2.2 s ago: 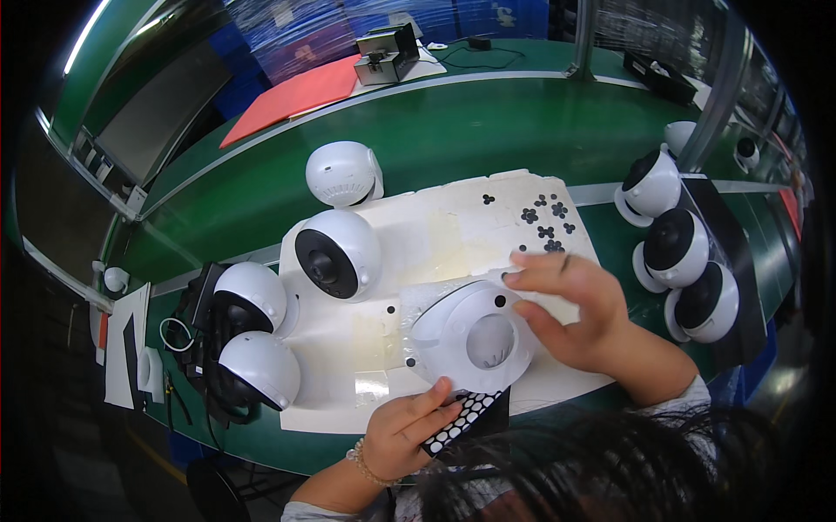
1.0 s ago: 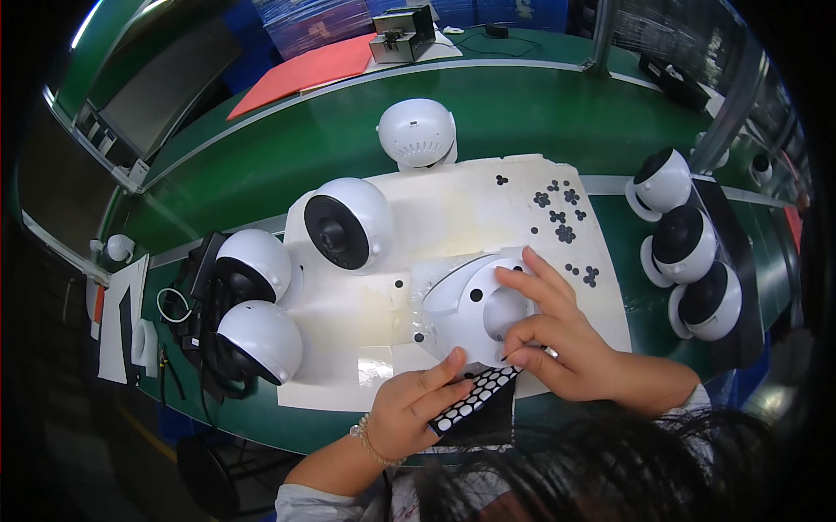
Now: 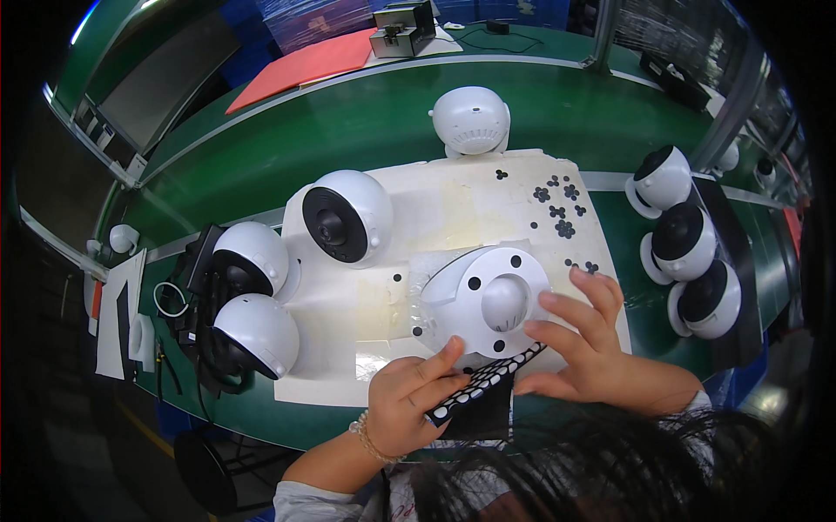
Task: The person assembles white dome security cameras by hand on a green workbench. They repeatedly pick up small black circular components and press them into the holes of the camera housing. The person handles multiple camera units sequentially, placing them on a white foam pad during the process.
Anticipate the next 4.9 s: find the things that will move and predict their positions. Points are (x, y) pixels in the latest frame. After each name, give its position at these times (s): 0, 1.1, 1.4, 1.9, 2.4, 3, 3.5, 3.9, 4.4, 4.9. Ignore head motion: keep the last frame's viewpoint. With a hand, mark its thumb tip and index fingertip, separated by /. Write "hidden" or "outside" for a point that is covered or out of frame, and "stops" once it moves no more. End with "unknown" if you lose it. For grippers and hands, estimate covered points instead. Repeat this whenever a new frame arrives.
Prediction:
white dome camera: (483, 300) (488, 300) (485, 301) (500, 88) (692, 142) stops
white dome camera: (472, 121) (472, 121) (472, 121) (472, 121) (586, 119) (491, 293) (483, 307) stops
black adhesive dot sheet: (483, 382) (475, 380) (473, 380) (482, 385) (485, 388) (489, 389) (461, 389) (453, 392) (477, 382) (496, 381)
left hand: (459, 395)/(460, 377) (455, 394)/(453, 380) (452, 399)/(450, 383) (449, 408)/(454, 389) (449, 411)/(460, 384) (462, 409)/(464, 390) (457, 397)/(451, 382) (453, 398)/(445, 384) (447, 401)/(456, 383) (450, 411)/(461, 383)
right hand: (521, 370)/(521, 343) (539, 329)/(536, 320) (547, 323)/(543, 295) (480, 165)/(477, 151) (546, 153)/(558, 143) (539, 245)/(529, 236) (497, 395)/(488, 391) (492, 406)/(469, 407) (492, 420)/(467, 422) (529, 274)/(540, 193)

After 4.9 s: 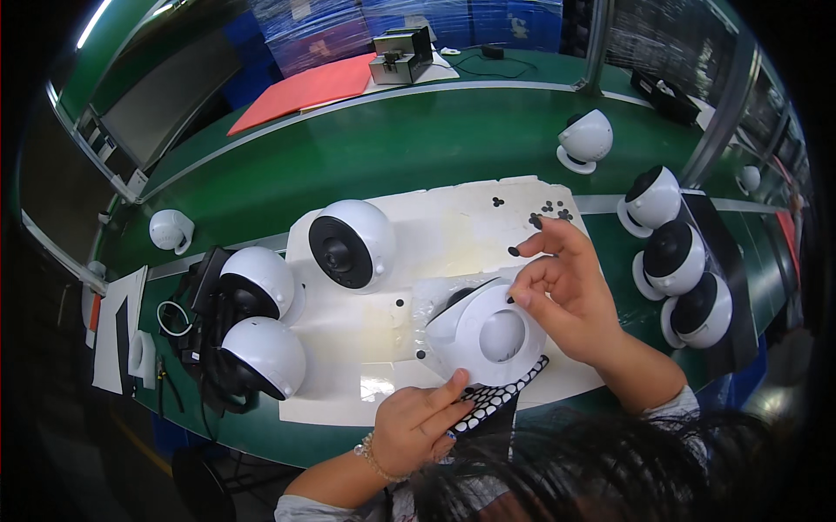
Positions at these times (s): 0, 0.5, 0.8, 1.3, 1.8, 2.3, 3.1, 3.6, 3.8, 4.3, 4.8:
white dome camera: (486, 331) (484, 331) (472, 339) (469, 338) (467, 336) (481, 333) (483, 334) (480, 341) (478, 340) (483, 340) (495, 336)
left hand: (452, 427)/(463, 401) (456, 426)/(463, 398) (458, 428)/(466, 400) (455, 427)/(465, 401) (448, 422)/(465, 397) (449, 415)/(465, 395) (451, 412)/(465, 392) (457, 410)/(465, 395) stops
right hand: (526, 297)/(535, 221) (530, 313)/(524, 288) (494, 327)/(477, 288) (494, 328)/(483, 293) (502, 351)/(482, 326) (511, 373)/(510, 371) (518, 384)/(514, 361) (520, 403)/(505, 365) (507, 405)/(503, 373) (526, 381)/(522, 377) (545, 347)/(546, 339)

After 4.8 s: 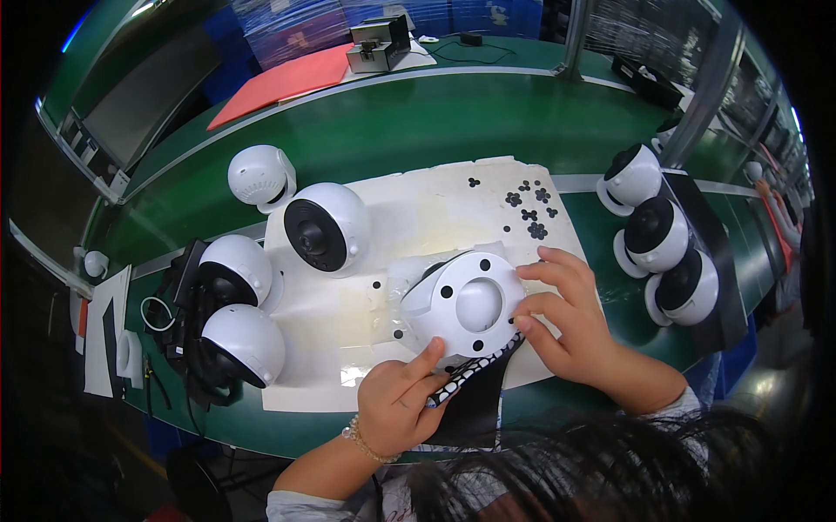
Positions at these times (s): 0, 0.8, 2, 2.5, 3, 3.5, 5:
white dome camera: (464, 304) (464, 311) (649, 109) stops
white dome camera: (261, 176) (261, 176) (261, 176) (331, 124) (362, 116) (430, 165) (465, 299)
black adhesive dot sheet: (473, 371) (472, 371) hidden hidden hidden (493, 388) (460, 370)
left hand: (441, 389)/(439, 378) (440, 389)/(439, 377) (439, 407)/(460, 383) (439, 405)/(465, 381) (446, 403)/(460, 369) (439, 416)/(459, 392) (432, 387)/(418, 376)
right hand: (524, 323)/(525, 315) (510, 317)/(498, 306) (364, 190)/(361, 170) (349, 184)/(344, 158) (379, 167)/(386, 146) (486, 130)/(479, 145) (509, 357)/(502, 339)

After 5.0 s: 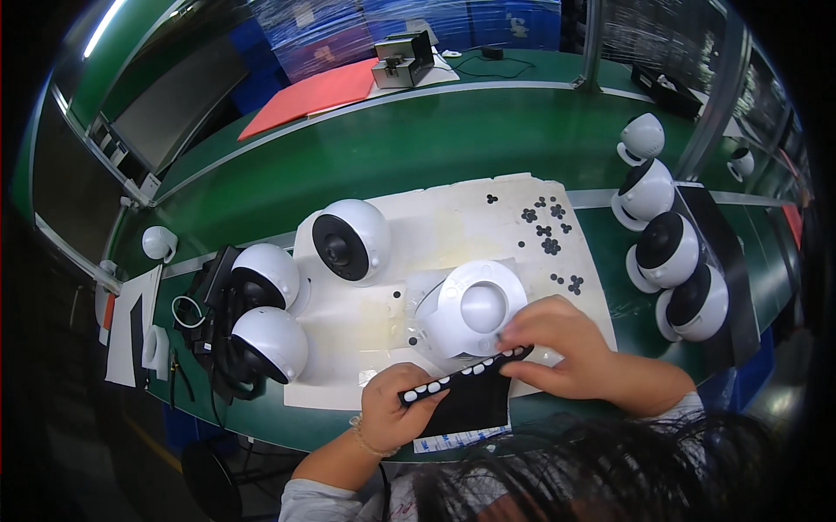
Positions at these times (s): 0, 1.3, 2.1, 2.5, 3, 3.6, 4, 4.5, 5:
white dome camera: (472, 309) (472, 318) (466, 314) (466, 313) (468, 318) (464, 310) (452, 317) (452, 318) (461, 316)
black adhesive dot sheet: (466, 375) (491, 387) (493, 385) (492, 387) (491, 386) (491, 386) (487, 388) stops
left hand: (441, 390)/(428, 379) (449, 410)/(463, 389) (448, 412)/(463, 389) (452, 427)/(462, 398) (454, 417)/(463, 390) (453, 418)/(460, 395) (453, 402)/(465, 389) stops
right hand: (511, 365)/(502, 347) (503, 284)/(500, 225) (507, 281)/(516, 219) (508, 293)/(522, 235) (508, 285)/(513, 204) (508, 286)/(502, 247) (473, 313)/(463, 261) (491, 334)/(466, 320) (500, 354)/(501, 348)

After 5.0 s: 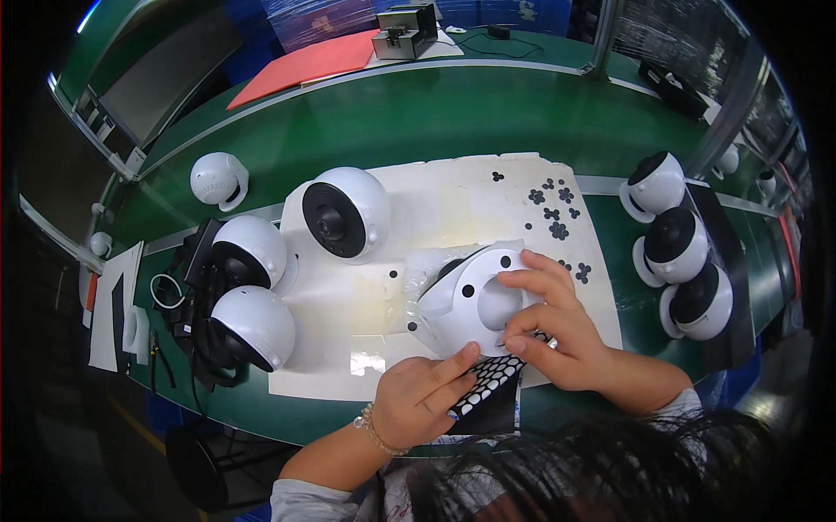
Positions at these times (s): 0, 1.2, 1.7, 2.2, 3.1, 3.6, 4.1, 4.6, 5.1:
white dome camera: (473, 303) (477, 301) (481, 300) (485, 299) (487, 299) (582, 114) (683, 131) stops
white dome camera: (218, 180) (218, 180) (218, 180) (218, 180) (218, 180) (218, 180) (370, 110) (479, 250) (484, 295)
black adhesive dot sheet: (487, 382) (487, 376) (474, 380) (489, 365) (495, 374) (519, 367) (515, 360) (501, 372) (471, 382)
left hand: (453, 393)/(469, 376) (456, 391)/(466, 372) (468, 389)/(459, 378) (466, 386)/(456, 377) (464, 393)/(459, 380) (462, 405)/(479, 381) (460, 407)/(478, 371) (467, 403)/(479, 367) (466, 392)/(463, 374)
right hand: (512, 347)/(512, 340) (523, 397)/(502, 339) (508, 371)/(503, 362) (539, 316)/(535, 310) (529, 295)/(518, 287) (566, 159)/(566, 156) (400, 165)/(401, 153) (549, 213)/(534, 212) (508, 377)/(511, 356)

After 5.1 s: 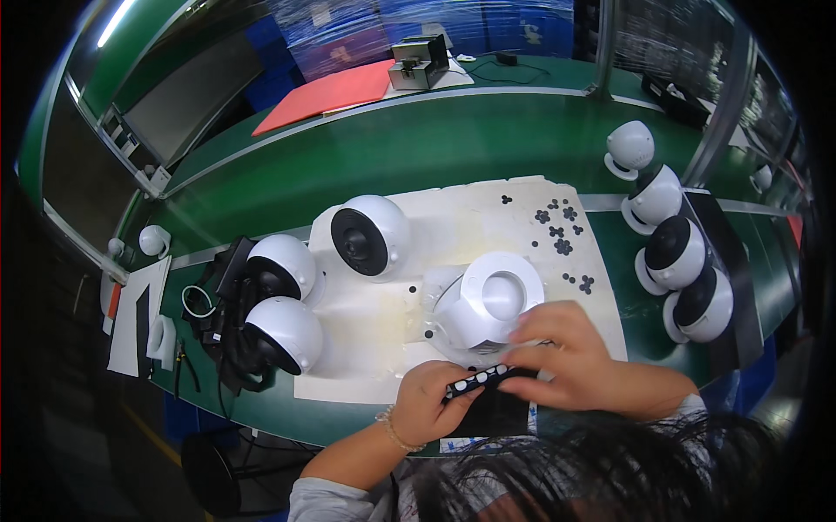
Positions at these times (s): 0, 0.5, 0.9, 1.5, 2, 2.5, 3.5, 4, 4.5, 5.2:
white dome camera: (489, 300) (489, 300) (489, 300) (491, 307) (492, 309) (491, 308) (493, 300) (478, 304) (475, 307) (476, 315)
black adhesive dot sheet: (481, 380) (465, 386) (472, 384) (511, 369) (510, 375) (509, 374) (507, 376) stops
right hand: (513, 374)/(514, 353) (493, 395)/(479, 387) (489, 401)/(487, 392) (529, 279)/(521, 226) (525, 282)/(514, 229) (528, 281)/(513, 219) (528, 286)/(510, 230) (495, 305)/(476, 266) (494, 307)/(477, 274) (499, 306)/(484, 270)

